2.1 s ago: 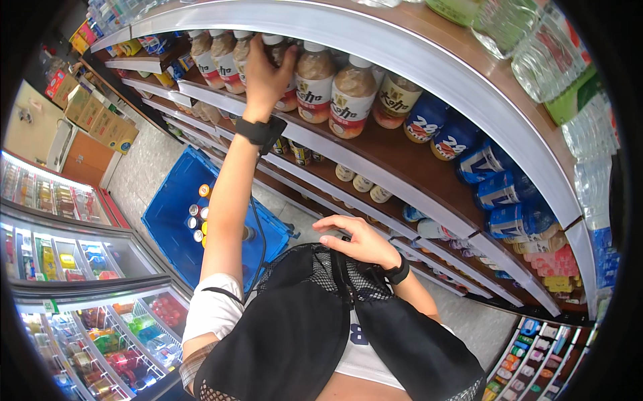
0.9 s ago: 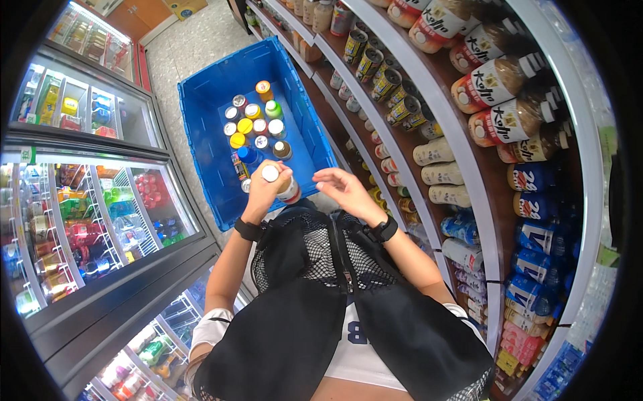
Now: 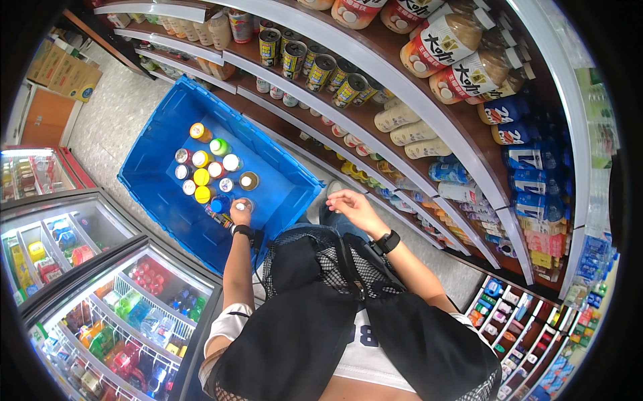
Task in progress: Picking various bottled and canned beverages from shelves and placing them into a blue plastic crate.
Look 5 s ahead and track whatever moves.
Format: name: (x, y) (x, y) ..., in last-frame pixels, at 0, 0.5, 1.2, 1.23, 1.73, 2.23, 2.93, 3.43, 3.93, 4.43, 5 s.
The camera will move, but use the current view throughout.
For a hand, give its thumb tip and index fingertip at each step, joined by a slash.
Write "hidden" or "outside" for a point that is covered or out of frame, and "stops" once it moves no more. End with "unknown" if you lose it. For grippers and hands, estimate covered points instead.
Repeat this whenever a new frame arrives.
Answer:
cream bottle with white cap: (396, 117) (396, 117) (383, 120) (383, 121) (374, 123) (358, 148) (266, 198) stops
yellow can with silver top: (388, 97) (388, 97) (388, 97) (388, 97) (388, 97) (388, 97) (388, 97) (388, 97) (388, 97) (358, 88) (326, 158)
left hand: (248, 202)/(244, 198) (283, 167)/(275, 161) (388, 114)/(389, 106) (387, 113)/(387, 106) (369, 124)/(364, 104) (345, 146)/(333, 122) (271, 195)/(258, 183) (276, 201)/(276, 187) (278, 183)/(273, 175) (311, 171)/(305, 162) (304, 151)/(314, 143)
right hand: (333, 200)/(329, 196) (340, 188)/(336, 183) (387, 169)/(381, 160) (389, 167)/(383, 158) (376, 156)/(369, 150) (366, 164)/(358, 162) (338, 184)/(333, 181) (345, 193)/(341, 190) (356, 112)/(364, 94) (346, 93)/(362, 60) (321, 159)/(322, 133)

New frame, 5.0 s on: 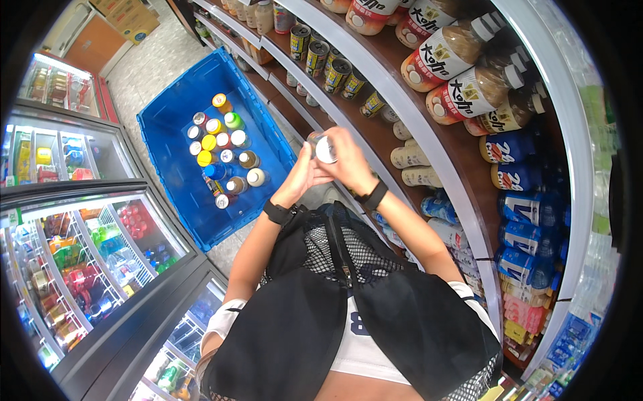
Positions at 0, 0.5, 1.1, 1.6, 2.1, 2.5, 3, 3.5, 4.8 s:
yellow can with silver top: (323, 148) (265, 178) (257, 203) (255, 196) (245, 206) (245, 206) hidden hidden hidden
left hand: (308, 141)/(321, 140) (253, 176)/(255, 165) (263, 189)/(263, 186) (257, 193)/(254, 191) (340, 225)/(333, 214) (364, 312)/(373, 303) (362, 318)/(366, 314) (376, 328)/(379, 327) (453, 313)/(456, 311)
right hand: (321, 153)/(329, 129) (272, 194)/(262, 179) (301, 190)/(299, 183) (307, 213)/(307, 208) (330, 209)/(334, 202) (354, 262)/(358, 260) (355, 276)/(354, 276) (373, 286)/(373, 287) (440, 310)/(442, 306)

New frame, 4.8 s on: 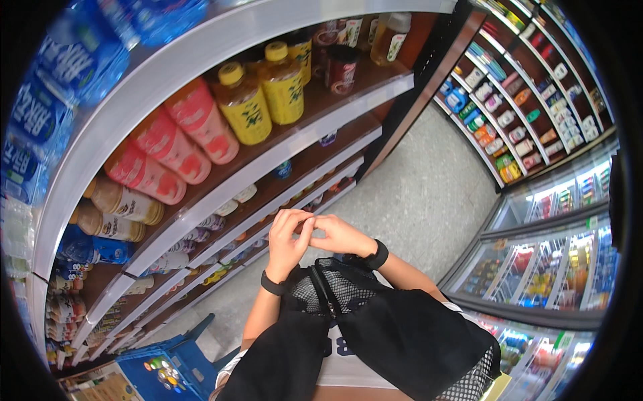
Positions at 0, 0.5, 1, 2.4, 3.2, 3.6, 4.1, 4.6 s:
dark red cup with black lid: (342, 70) (342, 70) (342, 70) (342, 70) (342, 70) (323, 79) (422, 127) (412, 208)
left hand: (312, 219)/(308, 214) (330, 194)/(329, 195) (277, 261)/(276, 266) (268, 276)/(268, 279) (340, 107)/(315, 91) (326, 82)/(285, 67) (421, 151)/(392, 119) (426, 221)/(369, 214)
right hand: (306, 239)/(305, 229) (340, 237)/(342, 232) (327, 359)/(323, 348) (312, 359)/(309, 352) (372, 102)/(368, 105) (372, 125)/(368, 129) (439, 162)/(380, 106) (427, 216)/(369, 197)

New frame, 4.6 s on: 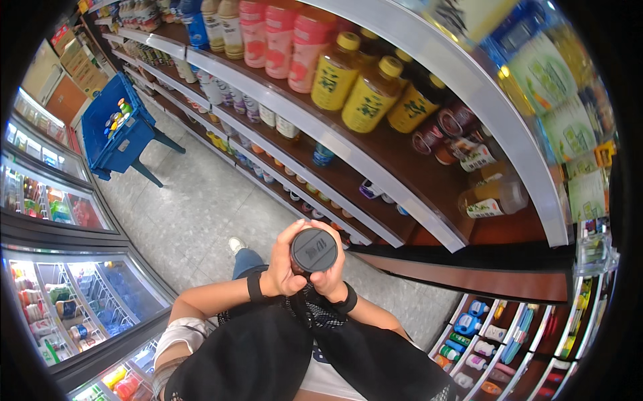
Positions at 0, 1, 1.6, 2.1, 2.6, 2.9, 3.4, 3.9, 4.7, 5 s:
dark red cup with black lid: (313, 252) (128, 201) (108, 114) (108, 111) (130, 110) (139, 122) (145, 132) (130, 110) stops
clear bottle with gray cap: hidden (212, 78) (212, 78) (212, 78) (212, 78) (212, 78) (212, 78) (212, 78) (217, 77) (193, 84)
left hand: (307, 283)/(296, 218) (154, 235)/(135, 193) (107, 132)/(110, 127) (120, 115)/(106, 107) (136, 118)/(132, 106) (144, 129)/(140, 118) (145, 134)/(143, 129) (146, 106)/(145, 108) (237, 82)/(231, 64) (206, 98)/(206, 74)
right hand: (311, 279)/(316, 218) (148, 208)/(152, 182) (113, 115)/(119, 114) (122, 110)/(127, 107) (119, 129)/(127, 128) (119, 130)/(127, 129) (121, 136)/(130, 134) (130, 155)/(137, 151) (168, 172)/(177, 170) (183, 148)/(195, 142)

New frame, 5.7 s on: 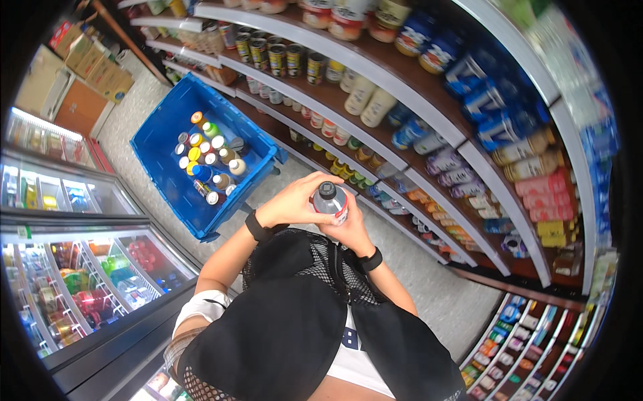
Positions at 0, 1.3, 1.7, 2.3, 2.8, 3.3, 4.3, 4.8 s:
clear bottle with gray cap: (331, 202) (202, 205) (220, 203) (220, 200) (218, 210) stops
left hand: (333, 222)/(339, 177) (225, 222)/(215, 202) (232, 225)/(230, 203) (230, 221)/(226, 201) (223, 207)/(210, 202) (225, 209)/(209, 197) (261, 168)/(256, 156) (388, 186)/(395, 170)
right hand: (318, 219)/(337, 183) (260, 208)/(259, 202) (264, 213)/(266, 208) (270, 219)/(272, 214) (288, 228)/(289, 223) (279, 232)/(282, 228) (299, 209)/(301, 202) (375, 244)/(376, 238)

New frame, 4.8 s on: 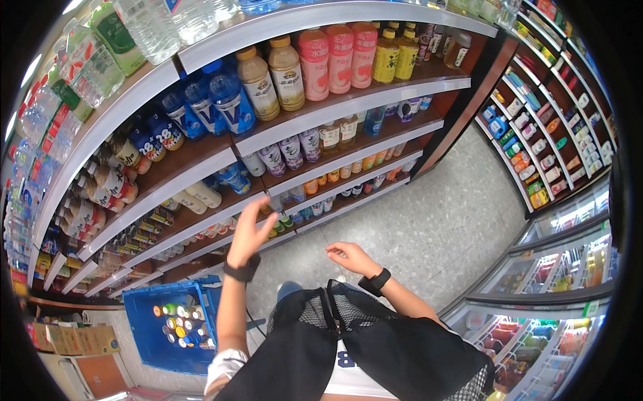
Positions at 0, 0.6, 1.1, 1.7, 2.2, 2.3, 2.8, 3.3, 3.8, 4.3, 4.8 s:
milk tea bottle with yellow cap: (286, 74) (290, 67) (327, 103) (375, 179) (372, 252) (370, 264) (336, 289) (299, 340) (247, 341) (165, 305) (169, 304)
left hand: (273, 226)/(265, 210) (311, 63)/(278, 41) (339, 110)/(300, 78) (397, 183)/(374, 148) (396, 247)/(364, 236) (392, 257)/(358, 249) (356, 285)/(323, 282) (312, 342)/(283, 337) (266, 350)/(235, 355) (255, 351)/(245, 354) (259, 352)/(254, 358)
right hand: (327, 257)/(325, 251) (360, 214)/(357, 207) (348, 168)/(344, 155) (373, 208)/(350, 159) (386, 274)/(348, 251) (388, 282)/(345, 262) (362, 303)/(321, 297) (313, 342)/(281, 339) (263, 344)/(231, 339) (167, 308)/(155, 291) (169, 310)/(159, 296)

